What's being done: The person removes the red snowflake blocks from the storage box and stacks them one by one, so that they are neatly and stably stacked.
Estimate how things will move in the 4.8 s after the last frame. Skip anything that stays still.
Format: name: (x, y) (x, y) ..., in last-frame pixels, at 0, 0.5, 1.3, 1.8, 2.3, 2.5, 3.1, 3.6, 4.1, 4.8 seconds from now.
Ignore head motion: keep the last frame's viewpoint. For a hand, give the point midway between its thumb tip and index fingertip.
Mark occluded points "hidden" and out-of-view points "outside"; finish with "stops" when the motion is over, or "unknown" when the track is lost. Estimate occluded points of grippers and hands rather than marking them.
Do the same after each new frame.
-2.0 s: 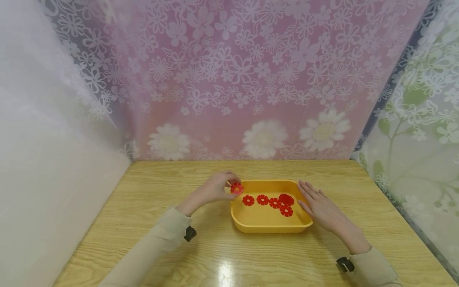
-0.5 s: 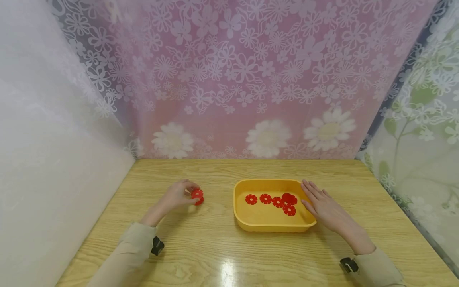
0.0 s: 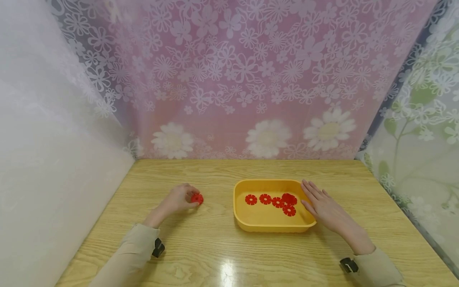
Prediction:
left hand: (204, 199) (205, 200) (207, 196) (214, 181) (237, 177) (246, 179) (261, 193) (260, 199) (260, 203) (259, 204)

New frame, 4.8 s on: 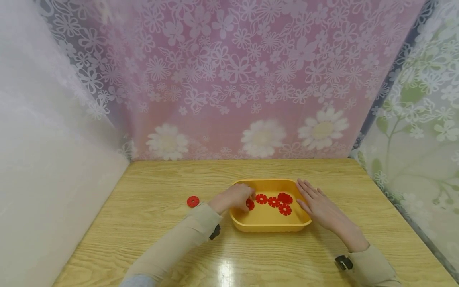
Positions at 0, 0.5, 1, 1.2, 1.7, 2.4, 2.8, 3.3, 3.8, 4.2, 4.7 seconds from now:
red snowflake block: (249, 204) (250, 194) (243, 188) (239, 186) (224, 185) (201, 189) (194, 193) (193, 198) stops
left hand: (255, 204) (258, 196) (251, 189) (246, 187) (231, 186) (209, 190) (203, 193) (200, 199) (201, 202) (201, 202) (201, 197)

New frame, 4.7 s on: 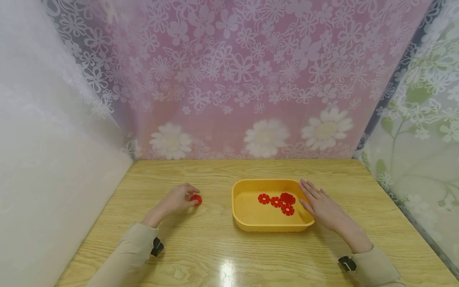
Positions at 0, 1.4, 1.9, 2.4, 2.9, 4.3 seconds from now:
left hand: (204, 196) (250, 179) (269, 187) (273, 196) (270, 202) (264, 198)

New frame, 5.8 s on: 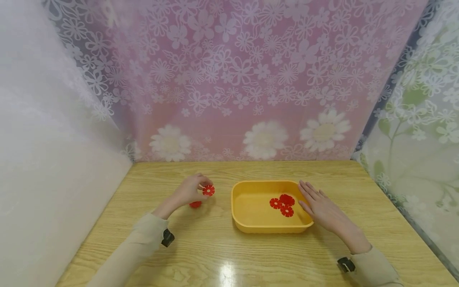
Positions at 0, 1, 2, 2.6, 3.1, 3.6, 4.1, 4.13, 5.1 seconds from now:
red snowflake block: (209, 191) (195, 201) stops
left hand: (216, 191) (202, 201) (203, 195) (215, 184) (242, 183) (269, 189) (282, 199) (283, 199) (282, 206)

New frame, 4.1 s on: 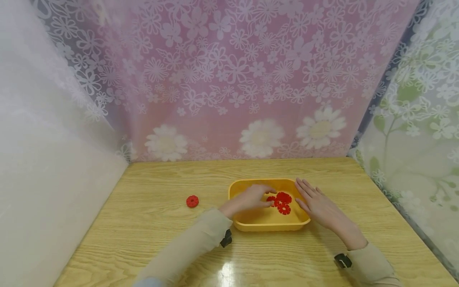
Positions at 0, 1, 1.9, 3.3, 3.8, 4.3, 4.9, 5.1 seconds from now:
red snowflake block: (272, 201) (271, 204) (267, 197) (221, 186) (201, 186) (193, 193) (191, 199) (192, 199)
left hand: (280, 198) (279, 204) (274, 199) (230, 187) (210, 187) (201, 193) (200, 200) (200, 200)

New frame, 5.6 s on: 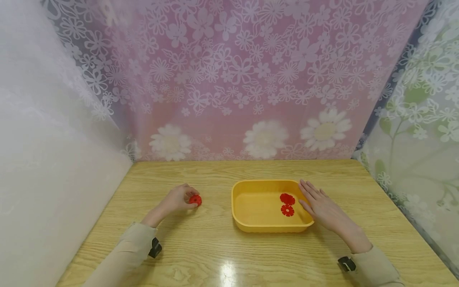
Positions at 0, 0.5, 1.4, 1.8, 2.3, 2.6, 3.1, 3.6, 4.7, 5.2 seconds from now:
red snowflake block: (288, 210) (288, 210) (288, 210) (288, 210) (288, 210) (288, 210) (287, 211) (285, 213) (274, 198) (264, 193)
left hand: (203, 200) (205, 187) (244, 183) (271, 187) (290, 198) (295, 206) (294, 212) (292, 214) (282, 200) (271, 194)

